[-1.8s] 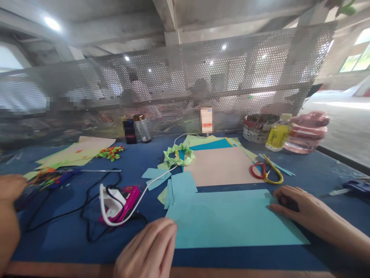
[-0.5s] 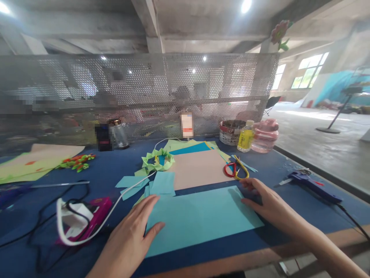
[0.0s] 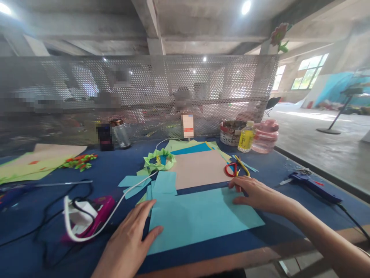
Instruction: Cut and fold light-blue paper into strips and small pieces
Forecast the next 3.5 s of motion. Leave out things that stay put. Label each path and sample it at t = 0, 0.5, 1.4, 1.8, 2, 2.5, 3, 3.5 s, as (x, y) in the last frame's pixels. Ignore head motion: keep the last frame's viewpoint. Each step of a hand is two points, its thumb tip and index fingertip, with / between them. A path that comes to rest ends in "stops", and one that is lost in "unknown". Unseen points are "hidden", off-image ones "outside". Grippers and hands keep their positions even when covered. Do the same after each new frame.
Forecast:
large light-blue paper sheet: (202, 216) (203, 217) (199, 218) (198, 216) (197, 216) (194, 216) stops
left hand: (157, 221)/(155, 201) (164, 226)/(167, 199) (159, 222)/(156, 205) (158, 219)/(155, 205) (158, 222)/(154, 205) (212, 272)/(213, 231) (220, 277)/(216, 232) (215, 268)/(218, 233)
right hand: (234, 200)/(230, 191) (235, 211)/(229, 192) (233, 197)/(236, 198) stops

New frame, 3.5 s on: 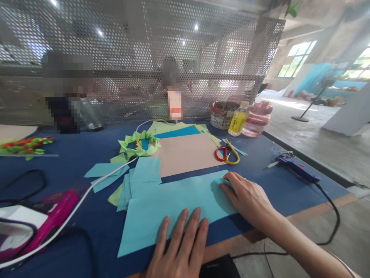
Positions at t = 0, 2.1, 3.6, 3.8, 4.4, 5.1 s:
large light-blue paper sheet: (182, 207) hidden (192, 201) (192, 200) (191, 205) (193, 207)
right hand: (224, 183)/(226, 185) (253, 205)/(252, 177) (206, 259)/(200, 214) (206, 259)/(200, 214) (207, 262)/(204, 215) (231, 184)/(225, 173)

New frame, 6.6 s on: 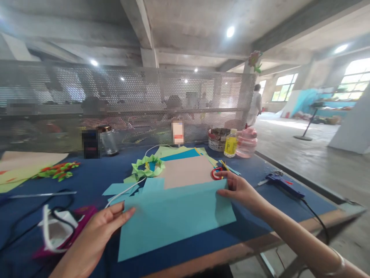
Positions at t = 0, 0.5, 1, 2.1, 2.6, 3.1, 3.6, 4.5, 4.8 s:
large light-blue paper sheet: (181, 215) (183, 220) (186, 229) (187, 225) (187, 224) stops
left hand: (140, 207)/(143, 205) (142, 210)/(145, 205) (144, 225)/(140, 201) (145, 230)/(143, 235) (142, 230)/(141, 236) (141, 231)/(140, 235) (139, 230)/(140, 235) (142, 245)/(135, 226) (139, 249)/(130, 229)
right hand: (217, 191)/(215, 176) (219, 196)/(218, 184) (210, 216)/(204, 201) (180, 218)/(182, 210) (180, 214)/(184, 210) (184, 205)/(186, 208) stops

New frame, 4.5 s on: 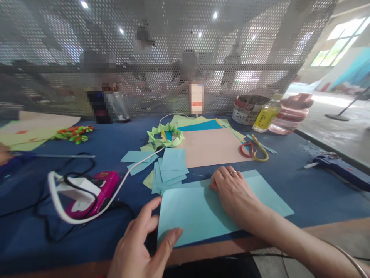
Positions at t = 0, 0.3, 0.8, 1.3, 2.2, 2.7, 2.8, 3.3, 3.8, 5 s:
left hand: (174, 222)/(163, 200) (173, 227)/(159, 203) (173, 225)/(167, 208) outside/(228, 227) outside/(202, 238) unknown
right hand: (215, 181)/(217, 186) (215, 181)/(217, 185) (213, 182)/(216, 184) (213, 182)/(215, 184) (214, 180)/(215, 183) (213, 182)/(214, 184) (213, 181)/(214, 184) (213, 179)/(214, 183) (214, 180)/(215, 184) (255, 184)/(253, 165)

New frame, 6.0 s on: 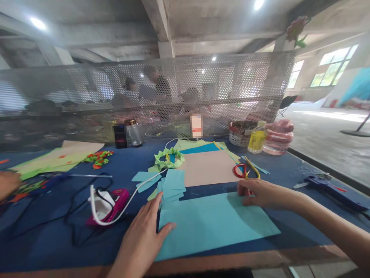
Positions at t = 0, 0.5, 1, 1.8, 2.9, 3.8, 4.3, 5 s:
large light-blue paper sheet: (213, 222) (212, 222) (210, 218) (204, 203) (203, 214) (202, 214) (205, 214) (203, 217)
left hand: (167, 217)/(161, 193) (169, 218)/(167, 196) (174, 208)/(169, 208) unknown
right hand: (246, 202)/(241, 197) (245, 203)/(239, 198) (246, 193)/(244, 188) (270, 200)/(260, 200) (232, 215)/(240, 221) (232, 223)/(236, 225) (252, 219)/(260, 220) (216, 223)/(226, 226)

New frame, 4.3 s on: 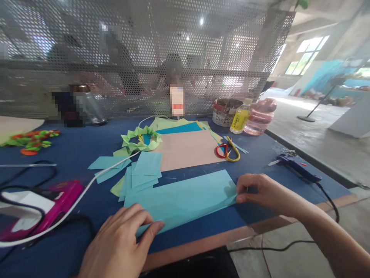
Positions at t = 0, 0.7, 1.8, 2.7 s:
left hand: (160, 219)/(147, 234) (161, 221)/(147, 232) (197, 257)/(197, 220) (203, 268)/(192, 215)
right hand: (233, 199)/(239, 198) (196, 207)/(206, 209) (195, 206)/(206, 207) (195, 204)/(206, 208)

